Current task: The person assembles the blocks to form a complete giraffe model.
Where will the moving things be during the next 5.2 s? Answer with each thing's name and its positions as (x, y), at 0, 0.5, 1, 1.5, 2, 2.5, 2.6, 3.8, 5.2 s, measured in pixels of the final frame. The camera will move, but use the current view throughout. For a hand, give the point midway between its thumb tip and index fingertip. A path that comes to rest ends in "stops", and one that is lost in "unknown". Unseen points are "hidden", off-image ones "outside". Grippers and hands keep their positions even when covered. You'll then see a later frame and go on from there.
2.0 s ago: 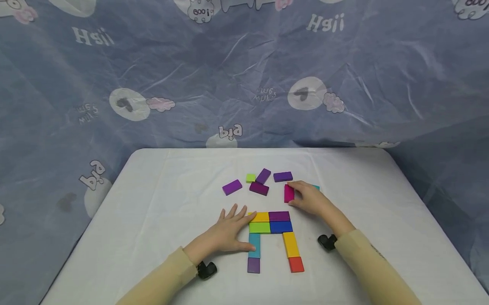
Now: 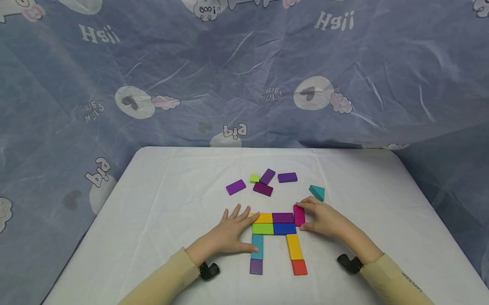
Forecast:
indigo rectangular block: (287, 177) (287, 177) (288, 178) (287, 180) (292, 187) (296, 191) (297, 193) stops
right hand: (303, 217) (299, 193) (294, 178) (294, 180) (295, 186) (301, 188) (302, 190) stops

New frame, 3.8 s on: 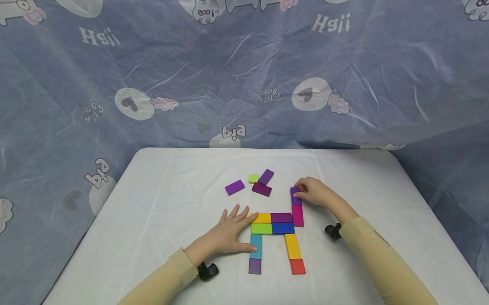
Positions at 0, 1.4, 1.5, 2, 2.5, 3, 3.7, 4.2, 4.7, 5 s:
purple rectangular block: (266, 177) (266, 177) (266, 177) (266, 177) (266, 177) (265, 176) (265, 177) (285, 170) (294, 175) (294, 175)
right hand: (300, 193) (300, 193) (300, 193) (300, 185) (284, 175) (274, 177) (273, 179) (290, 172) (300, 176) (300, 174)

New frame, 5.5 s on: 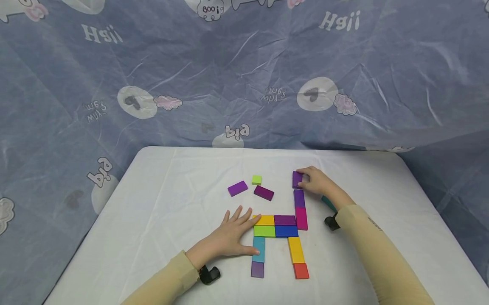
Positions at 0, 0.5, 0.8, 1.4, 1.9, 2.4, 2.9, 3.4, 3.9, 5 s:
dark plum rectangular block: (264, 193) (264, 193) (264, 193) (264, 193) (264, 193) (264, 193) (264, 192) (268, 186) (298, 162) (302, 167)
right hand: (304, 177) (304, 178) (304, 178) (304, 179) (304, 175) (281, 185) (271, 196) (276, 189) (306, 167) (311, 169)

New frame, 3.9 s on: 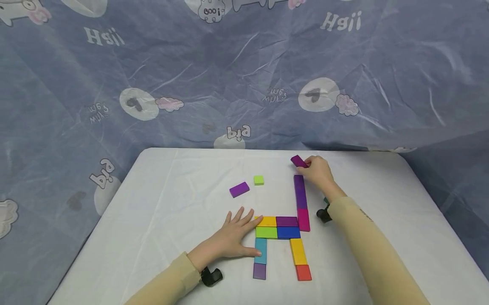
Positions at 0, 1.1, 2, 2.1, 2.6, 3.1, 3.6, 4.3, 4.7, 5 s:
lime green square block: (259, 180) (259, 180) (259, 180) (259, 180) (259, 180) (259, 180) (259, 181) (268, 170) (293, 158) (305, 160)
right hand: (308, 168) (312, 170) (304, 171) (304, 171) (303, 170) (276, 175) (265, 181) (275, 171) (300, 159) (312, 162)

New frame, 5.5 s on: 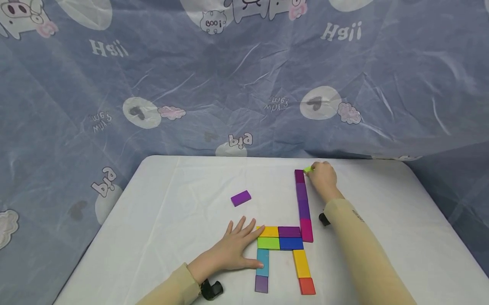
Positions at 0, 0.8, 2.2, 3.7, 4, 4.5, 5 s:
lime green square block: (308, 170) (303, 167) (298, 166) stops
teal triangular block: (337, 211) (337, 211) (337, 211) (336, 207) (331, 186) (319, 168) (314, 169)
right hand: (316, 171) (309, 169) (308, 169) (341, 207) (336, 186) (326, 167) (321, 167)

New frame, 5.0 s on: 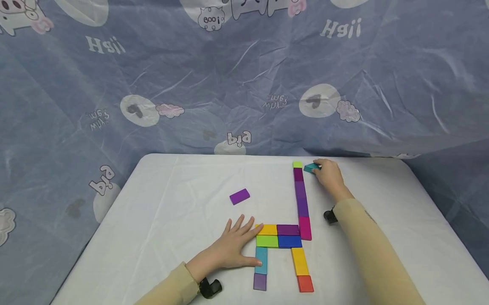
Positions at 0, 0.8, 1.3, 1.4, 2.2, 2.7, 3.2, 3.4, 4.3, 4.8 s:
right hand: (320, 165) (318, 162) (317, 162) (318, 162) (329, 166) (321, 199) (311, 223) stops

